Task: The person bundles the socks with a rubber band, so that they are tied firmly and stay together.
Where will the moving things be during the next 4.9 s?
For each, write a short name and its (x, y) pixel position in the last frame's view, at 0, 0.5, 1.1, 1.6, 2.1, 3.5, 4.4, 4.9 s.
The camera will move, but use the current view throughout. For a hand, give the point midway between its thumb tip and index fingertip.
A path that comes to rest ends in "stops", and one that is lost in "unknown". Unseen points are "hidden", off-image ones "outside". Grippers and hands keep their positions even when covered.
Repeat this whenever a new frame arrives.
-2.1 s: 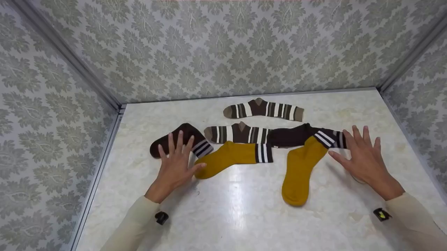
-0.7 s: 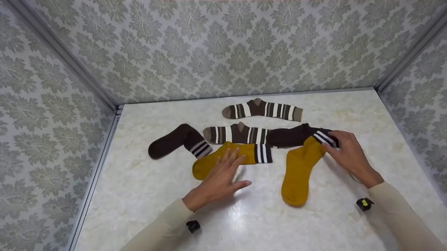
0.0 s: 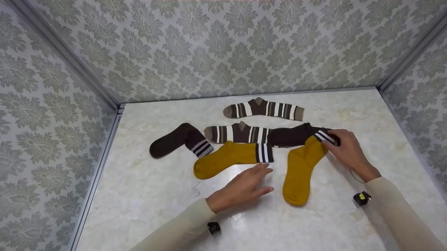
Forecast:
mustard yellow sock with striped cuff: (302, 164) (303, 164) (303, 165) (302, 165) (296, 166) (264, 174) (261, 176) (260, 176)
left hand: (269, 177) (280, 180) (280, 191) (276, 189) (267, 183) (222, 176) (217, 178) (216, 180)
right hand: (320, 135) (321, 135) (322, 133) (325, 133) (325, 137) (302, 164) (298, 167) (296, 167)

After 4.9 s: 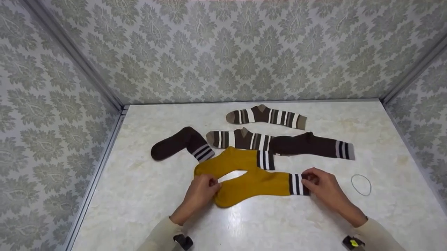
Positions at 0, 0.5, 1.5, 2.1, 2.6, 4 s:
mustard yellow sock with striped cuff: (233, 160) (233, 160) (233, 160) (234, 159) (234, 159) (253, 162)
left hand: (216, 185) (212, 183) (192, 168) (196, 167) (196, 169) (212, 169)
right hand: (297, 177) (297, 173) (274, 159) (268, 153) (266, 153) (288, 150)

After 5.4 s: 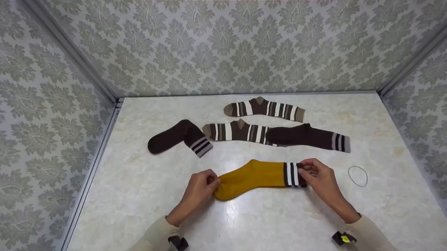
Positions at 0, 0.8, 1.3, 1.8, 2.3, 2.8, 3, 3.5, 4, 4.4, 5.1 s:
left hand: (215, 180) (214, 180) (214, 181) (213, 172) (216, 162) (235, 150) (242, 146) (255, 139) (261, 136) stops
right hand: (295, 166) (294, 170) (293, 168) (293, 165) (305, 151) (332, 142) (339, 140) (339, 135) (339, 136) (340, 137) (336, 135)

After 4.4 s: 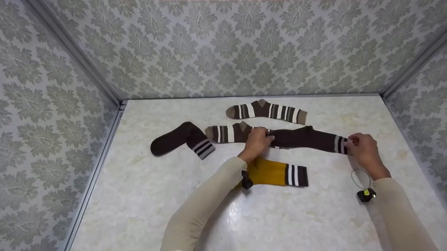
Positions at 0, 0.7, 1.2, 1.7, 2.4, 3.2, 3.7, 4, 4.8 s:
dark brown sock with gray striped cuff: (309, 138) (307, 140) (296, 141) (282, 145) (266, 153) (261, 169) stops
left hand: (267, 137) (265, 137) (253, 141) (236, 146) (218, 156) (214, 173) (215, 176) stops
right hand: (342, 139) (339, 138) (330, 138) (316, 141) (301, 148) (295, 162) (294, 165) (294, 166) (295, 161)

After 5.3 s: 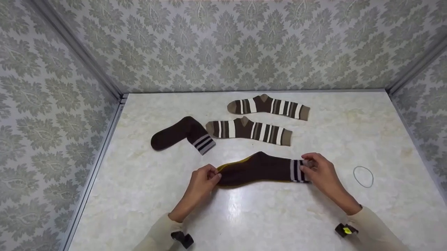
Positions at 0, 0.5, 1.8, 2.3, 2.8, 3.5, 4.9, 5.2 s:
dark brown sock with gray striped cuff: (263, 167) (263, 166) (256, 175) stops
left hand: (216, 174) (215, 174) (185, 154) (164, 146) (155, 146) (150, 140) (152, 142) (153, 143)
right hand: (297, 160) (298, 162) (277, 151) (257, 149) (242, 151) (224, 147) (210, 143) (218, 139)

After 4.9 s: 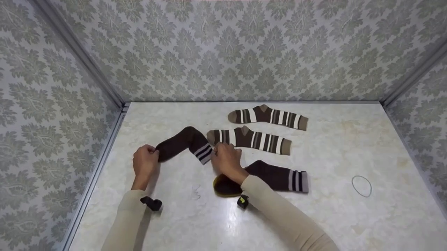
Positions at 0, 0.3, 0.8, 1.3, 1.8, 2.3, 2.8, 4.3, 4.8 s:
dark brown sock with gray striped cuff: (186, 139) (189, 142) (198, 149) (213, 153) (232, 155) (248, 163) (259, 171) (263, 176) (262, 175)
left hand: (153, 150) (154, 151) (161, 151) (172, 152) (188, 156) (202, 162) (214, 174) (217, 180) (217, 176)
right hand: (211, 152) (219, 148) (229, 144) (247, 144) (269, 145) (287, 153) (299, 163) (300, 173) (301, 171)

